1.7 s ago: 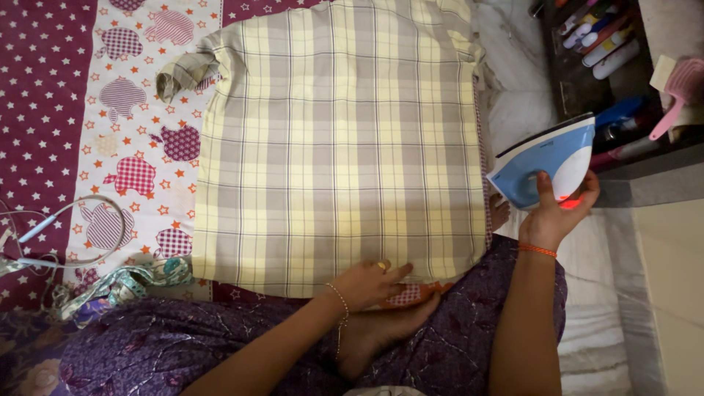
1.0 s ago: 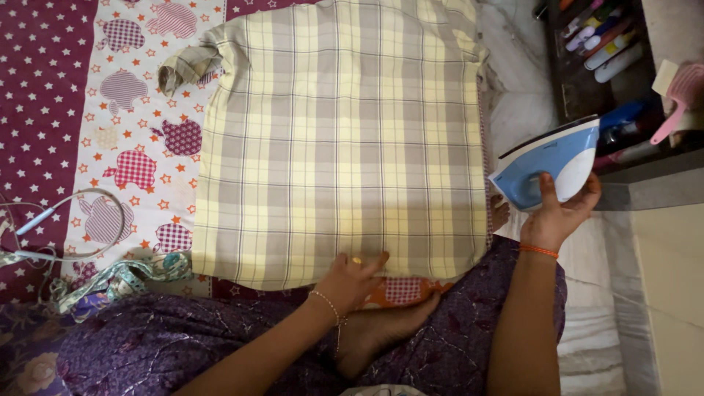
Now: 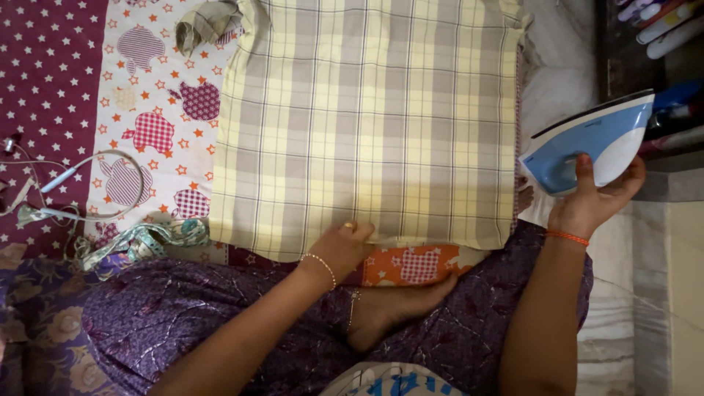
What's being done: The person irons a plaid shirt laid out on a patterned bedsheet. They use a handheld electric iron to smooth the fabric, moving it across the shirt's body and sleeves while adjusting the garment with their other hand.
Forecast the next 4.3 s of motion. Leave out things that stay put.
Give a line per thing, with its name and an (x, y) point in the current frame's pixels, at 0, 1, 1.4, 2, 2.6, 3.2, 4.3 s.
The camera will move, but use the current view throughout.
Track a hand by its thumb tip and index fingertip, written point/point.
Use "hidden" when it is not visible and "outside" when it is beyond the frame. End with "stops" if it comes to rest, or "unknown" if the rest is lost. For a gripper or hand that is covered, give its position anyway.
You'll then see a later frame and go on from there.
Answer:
yellow and grey plaid shirt: (370, 105) (370, 107) (372, 104) (367, 102) (370, 102) (375, 126) (360, 146)
blue and white electric iron: (591, 143) (588, 142) (588, 137) (576, 140) (577, 142) stops
left hand: (358, 251)/(366, 245) (380, 255)/(371, 247) (366, 276)/(384, 245) (363, 271)/(371, 266) (356, 255)/(379, 249) (360, 295)/(385, 298) (480, 310)/(483, 295)
right hand: (580, 159)/(631, 152) (576, 154)/(629, 148) (574, 152)/(626, 144) (564, 154)/(616, 145) (566, 156)/(616, 147) (568, 159)/(618, 150) (570, 161)/(622, 150)

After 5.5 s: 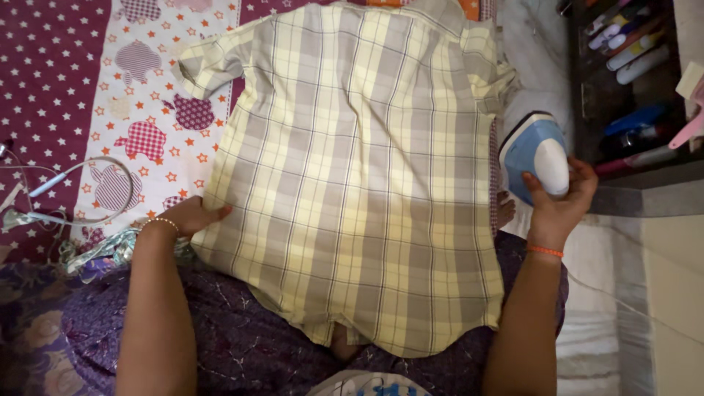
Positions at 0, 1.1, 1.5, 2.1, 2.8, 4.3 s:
yellow and grey plaid shirt: (357, 171) (360, 179) (351, 177) (351, 183) (353, 173) (343, 172)
blue and white electric iron: (536, 157) (457, 179) (444, 187) (440, 147) (433, 149) (425, 95)
left hand: (229, 208)/(199, 212) (246, 147)/(246, 132) (225, 142)/(219, 122) (226, 157)/(230, 140) (224, 165)/(225, 139) (209, 164)/(222, 149)
right hand: (524, 174)/(571, 159) (457, 201)/(464, 166) (432, 210)/(427, 173) (422, 164)/(415, 126) (415, 165)/(412, 129) (405, 111)/(404, 72)

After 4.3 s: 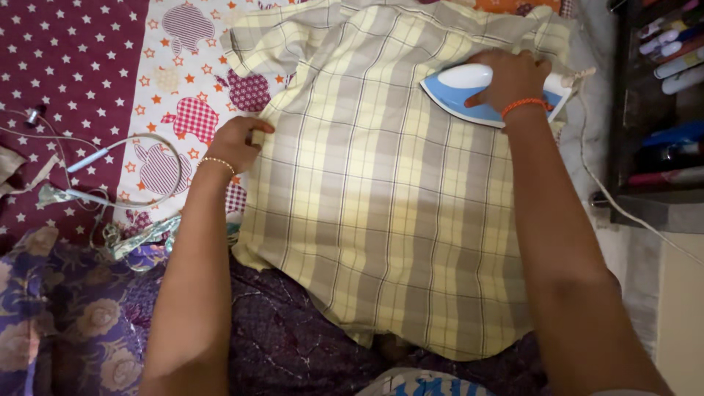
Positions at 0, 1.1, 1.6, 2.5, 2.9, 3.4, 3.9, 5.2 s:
yellow and grey plaid shirt: (396, 167) (397, 184) (398, 185) (403, 184) (400, 186) (406, 183) stops
blue and white electric iron: (493, 93) (495, 230) (527, 143) (502, 227) (466, 224) (390, 162) (373, 98) (348, 161)
left hand: (253, 149)/(268, 133) (271, 177)/(273, 157) (283, 173)/(274, 159) (279, 176)/(275, 156) (273, 144)/(275, 117) (267, 142)/(276, 120) (268, 143)/(275, 127) (271, 134)/(274, 126)
right hand: (468, 109)/(473, 66) (475, 243)/(476, 202) (502, 155)/(511, 114) (478, 238)/(478, 197) (442, 237)/(445, 194) (375, 168)/(361, 139) (354, 109)/(347, 72) (335, 175)/(320, 133)

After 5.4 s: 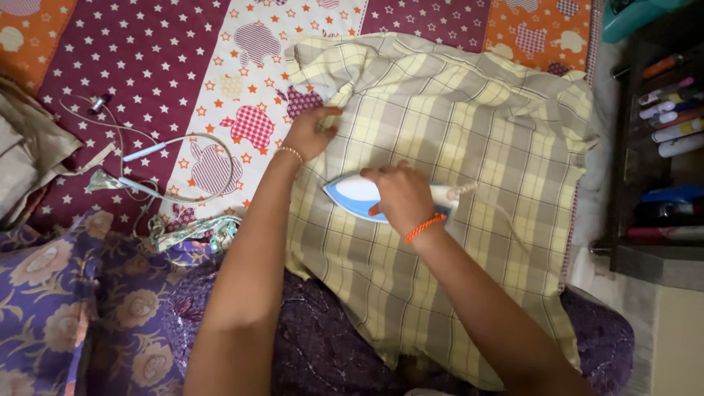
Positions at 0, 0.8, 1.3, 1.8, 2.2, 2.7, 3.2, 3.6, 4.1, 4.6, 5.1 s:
blue and white electric iron: (387, 198) (386, 113) (371, 194) (392, 199) (418, 123) (410, 166) (408, 227) (457, 154) (480, 144) (493, 228) (543, 208)
left hand: (333, 128)/(336, 114) (304, 92)/(305, 79) (309, 120)/(299, 111) (312, 148)/(304, 146) (313, 147)/(303, 148) (310, 146)/(300, 147) (320, 160)/(306, 154) (319, 161)/(313, 151) (318, 162)/(313, 153) (317, 156)/(299, 131) (430, 192)/(426, 156)
right hand: (373, 208)/(365, 172) (370, 122)/(365, 87) (355, 201)/(346, 168) (379, 203)/(367, 175) (401, 124)/(394, 96) (396, 174)/(388, 137) (398, 231)/(384, 200) (442, 155)/(437, 128) (466, 155)/(462, 117) (480, 237)/(473, 200) (524, 207)/(525, 177)

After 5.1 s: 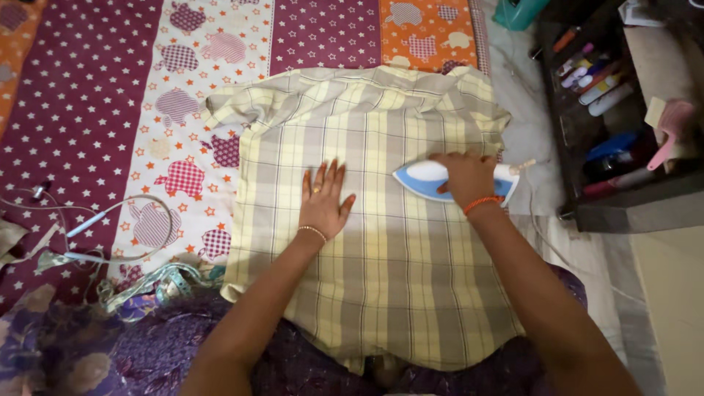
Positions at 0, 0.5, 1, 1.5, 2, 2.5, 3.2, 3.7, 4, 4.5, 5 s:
yellow and grey plaid shirt: (372, 211) (372, 211) (372, 211) (372, 211) (372, 211) (372, 211) (371, 228) (377, 231) (381, 251) (391, 264) (374, 253)
blue and white electric iron: (454, 181) (462, 136) (471, 191) (488, 200) (498, 13) (437, 25) stops
left hand: (350, 195)/(338, 164) (350, 193)/(337, 162) (339, 189)/(321, 158) (307, 202)/(275, 163) (325, 199)/(331, 180) (322, 180)/(323, 174) (248, 182)/(228, 176) (240, 184)/(224, 177) (235, 248)/(239, 245) (273, 203)/(276, 191) (282, 170)/(273, 143)
right hand: (441, 185)/(432, 158) (449, 151)/(444, 120) (457, 204)/(448, 170) (475, 206)/(477, 167) (498, 38)/outside (448, 42)/(472, 14) (475, 190)/(492, 170) (470, 213)/(472, 190) (502, 291)/(488, 260) (496, 236)/(494, 228) (425, 163)/(431, 143)

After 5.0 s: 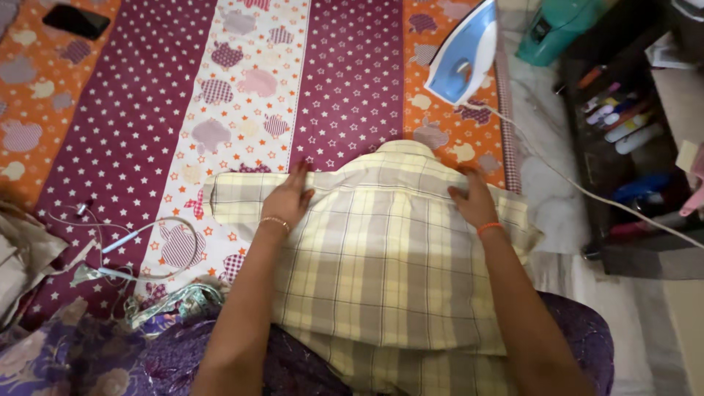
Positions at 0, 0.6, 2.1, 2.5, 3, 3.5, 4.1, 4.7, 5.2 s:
blue and white electric iron: (463, 55) (463, 55) (463, 55) (462, 60) (463, 71) (474, 230) (470, 241) (458, 165) (462, 219)
left hand: (312, 190)/(306, 163) (286, 173)/(281, 169) (321, 195)/(315, 164) (355, 195)/(345, 167) (357, 195)/(347, 167) (374, 218)/(365, 184) (402, 314)/(407, 276) (407, 290)/(411, 273) (393, 265)/(393, 261)
right hand: (451, 189)/(458, 170) (440, 183)/(444, 168) (479, 177)/(508, 159) (473, 79)/(502, 60) (468, 71)/(480, 49) (485, 233)/(465, 203) (446, 254)/(440, 224) (441, 185)/(434, 158) (442, 229)/(437, 200)

